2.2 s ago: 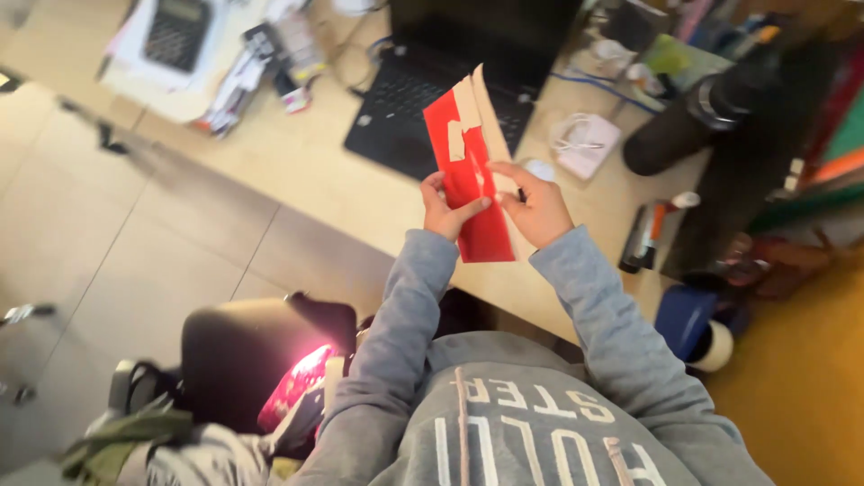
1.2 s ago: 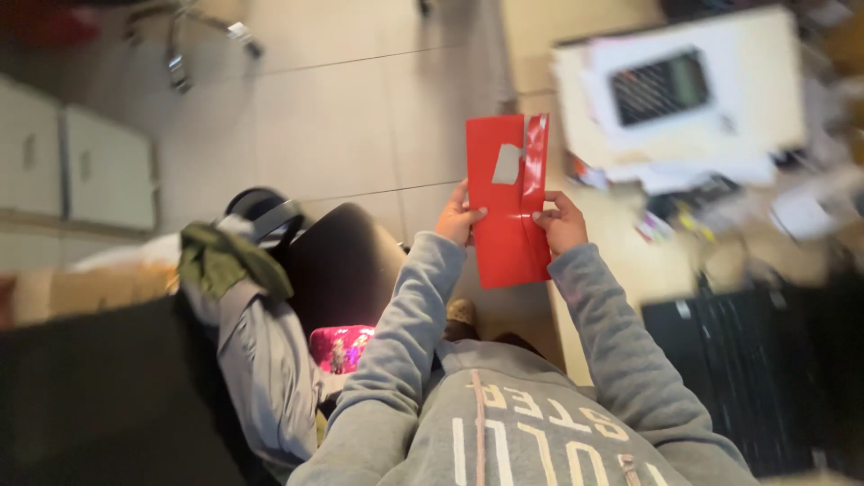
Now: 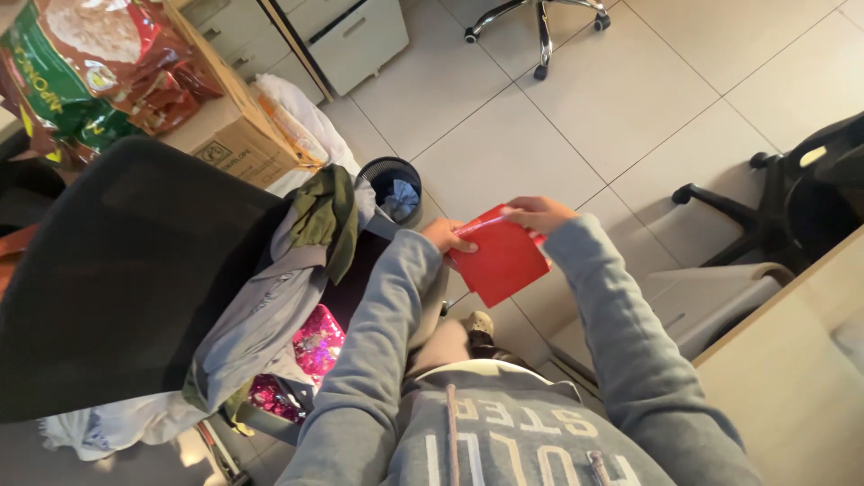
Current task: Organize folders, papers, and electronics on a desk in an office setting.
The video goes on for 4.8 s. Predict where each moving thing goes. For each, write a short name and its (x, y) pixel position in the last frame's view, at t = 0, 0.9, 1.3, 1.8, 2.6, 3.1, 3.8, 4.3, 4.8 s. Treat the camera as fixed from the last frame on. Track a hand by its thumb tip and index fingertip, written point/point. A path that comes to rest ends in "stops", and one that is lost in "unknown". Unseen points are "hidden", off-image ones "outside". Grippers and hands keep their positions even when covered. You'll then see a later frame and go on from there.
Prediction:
red paper envelope: (497, 254) (466, 131) (451, 113) (459, 160) (418, 205) (418, 205) hidden hidden hidden
left hand: (474, 246)/(481, 236) (433, 96)/(432, 106) (413, 87)/(412, 96) (433, 173)/(440, 186) (423, 194)/(415, 210) (442, 175)/(439, 185) (511, 268)/(520, 264) (551, 424)/(555, 404) outside
right hand: (508, 207)/(503, 214) (440, 82)/(456, 83) (409, 64)/(423, 64) (443, 121)/(434, 124) (413, 155)/(406, 150) (442, 161)/(440, 160) (513, 246)/(502, 246) (555, 417)/(543, 419) outside

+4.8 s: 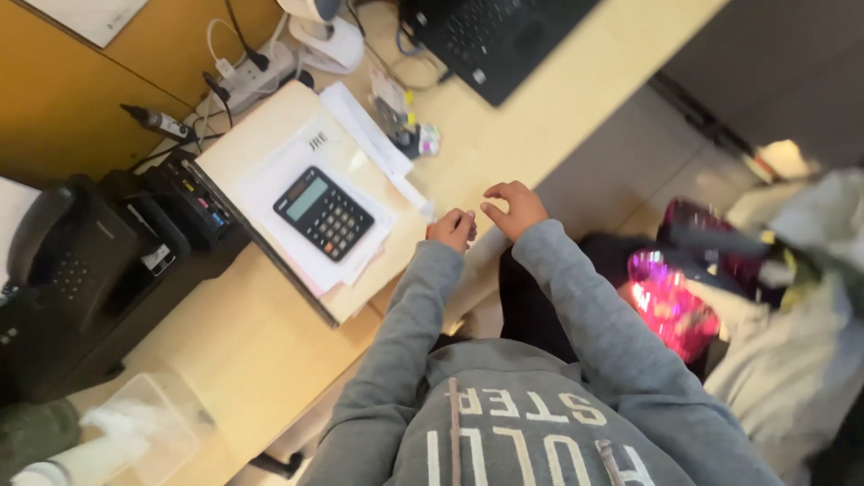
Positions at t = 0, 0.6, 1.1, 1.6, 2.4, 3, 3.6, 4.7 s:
left hand: (473, 212)/(473, 228) (499, 101)/(497, 104) (473, 42)/(469, 43) outside outside (551, 84)/(521, 43) (488, 46)/(472, 34) (422, 10)/(413, 7)
right hand: (484, 207)/(489, 198) (507, 80)/(504, 65) (485, 24)/(477, 6) outside outside (562, 64)/(531, 34) (516, 40)/(509, 27) (444, 7)/(431, 0)

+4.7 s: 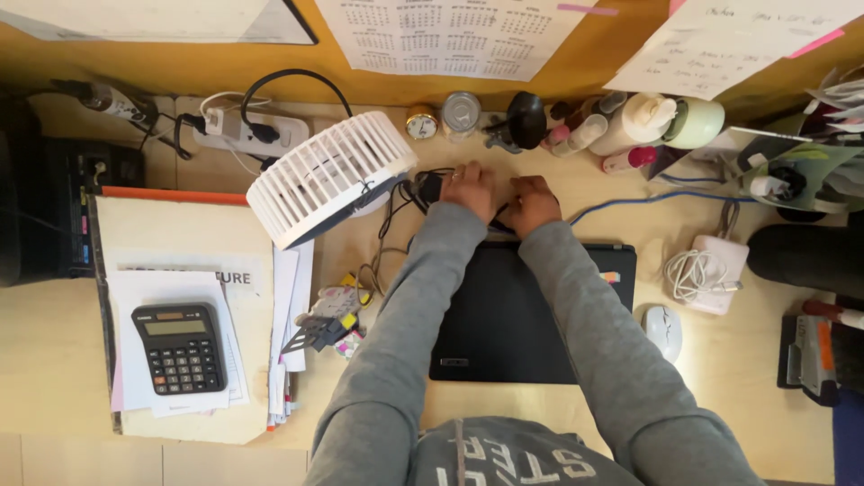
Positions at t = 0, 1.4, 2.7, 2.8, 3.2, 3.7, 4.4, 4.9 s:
small pink and yellow tube: hidden (510, 162) (512, 129) (510, 129) (514, 129) (505, 134) (521, 125) (523, 122)
left hand: (490, 186)/(489, 172) (488, 157)/(487, 151) (503, 138)/(503, 121) (507, 138)/(509, 121) (499, 141)/(493, 110) (498, 139)/(490, 152) (501, 130)/(502, 138) (499, 130)/(502, 131)
right hand: (515, 200)/(512, 179) (517, 197)/(512, 184) (516, 204)/(510, 191) (516, 205)/(509, 191) (519, 199)/(514, 181) (523, 180)/(524, 130) (528, 175)/(513, 127) (533, 162)/(524, 123)

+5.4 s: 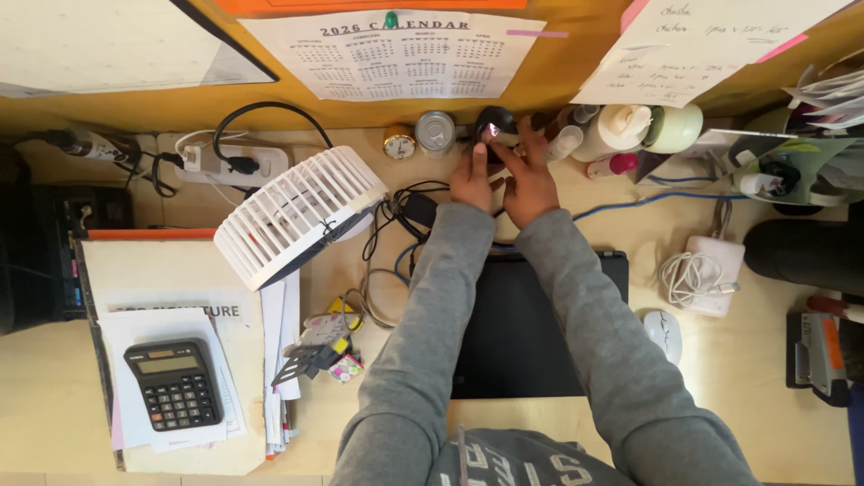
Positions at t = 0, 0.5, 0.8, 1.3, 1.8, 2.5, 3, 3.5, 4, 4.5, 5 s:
silver drink can: (435, 132) (435, 132) (434, 125) (496, 239) (686, 358) (832, 389) (855, 389) (824, 413) stops
small pink and yellow tube: (499, 135) (480, 138) stops
black round-headed stand: (494, 130) (476, 134) stops
small gold clock: (398, 143) (398, 143) (398, 143) (398, 143) (398, 143) (398, 143) (398, 143) (398, 143) (398, 143) (374, 163) (396, 150)
left hand: (479, 147)/(487, 141) (455, 158)/(451, 158) (451, 138)/(416, 102) (507, 255)/(484, 215) (679, 372)/(692, 331) (796, 387)/(840, 360) (811, 381)/(862, 365) (634, 329)/(652, 309) (452, 235)/(436, 210) (398, 153)/(373, 140) (422, 162)/(424, 135)
right hand: (514, 182)/(493, 139) (477, 198)/(475, 180) (469, 201)/(463, 183) (499, 256)/(521, 213) (669, 367)/(721, 351) (809, 433)/(860, 406) (814, 434)/(846, 403) (633, 350)/(644, 313) (474, 292)/(475, 250) (448, 230)/(444, 188) (446, 224)/(445, 184)

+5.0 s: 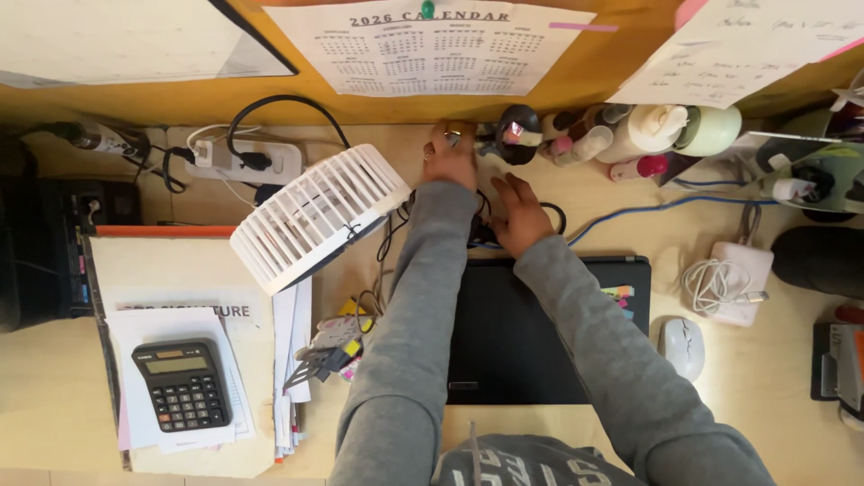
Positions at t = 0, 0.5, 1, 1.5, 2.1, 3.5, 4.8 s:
black round-headed stand: (517, 134) (517, 134) (517, 134) (512, 144) (497, 145) stops
clear-capped spray bottle: (589, 144) (589, 144) (589, 144) (589, 144) (589, 144) (554, 131) (547, 122)
left hand: (467, 154)/(472, 123) (477, 179)/(470, 146) (559, 185)/(551, 166) (528, 187)/(516, 163) (520, 193)/(495, 167) (561, 146)/(534, 136) (641, 186)/(617, 172)
right hand: (494, 222)/(495, 178) (507, 230)/(512, 187) (593, 223)/(603, 201) (569, 224)/(573, 195) (570, 226)/(576, 195) (554, 208)/(560, 176) (624, 230)/(644, 192)

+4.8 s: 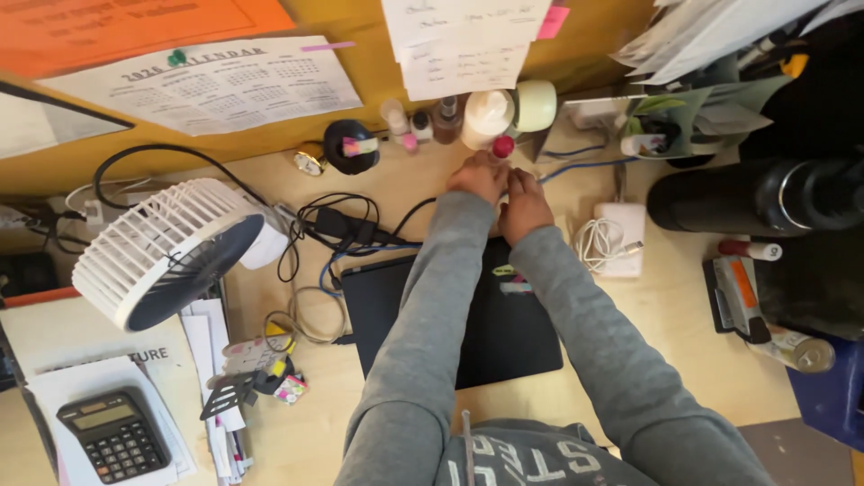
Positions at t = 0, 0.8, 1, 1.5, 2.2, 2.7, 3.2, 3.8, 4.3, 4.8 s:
black laptop: (466, 313) (466, 313) (466, 313) (466, 313) (466, 313) (460, 315) (463, 325) (448, 310) (443, 310) (440, 307)
red-capped white bottle: (501, 151) (439, 155) (440, 145) (445, 153) stops
left hand: (509, 164)/(488, 156) (454, 162)/(429, 159) (451, 156)/(431, 155) (460, 245)/(447, 225) (411, 368)/(406, 338) (378, 363)/(373, 345) (392, 377)/(374, 361) (385, 360)/(384, 309) (393, 406)/(373, 325) (354, 263)/(344, 252)
right hand: (504, 208)/(510, 170) (465, 203)/(455, 159) (464, 195)/(455, 150) (480, 272)/(480, 229) (467, 381)/(435, 351) (465, 403)/(437, 360) (461, 399)/(448, 369) (431, 288)/(432, 269) (421, 236)/(419, 221) (407, 343)/(391, 312)

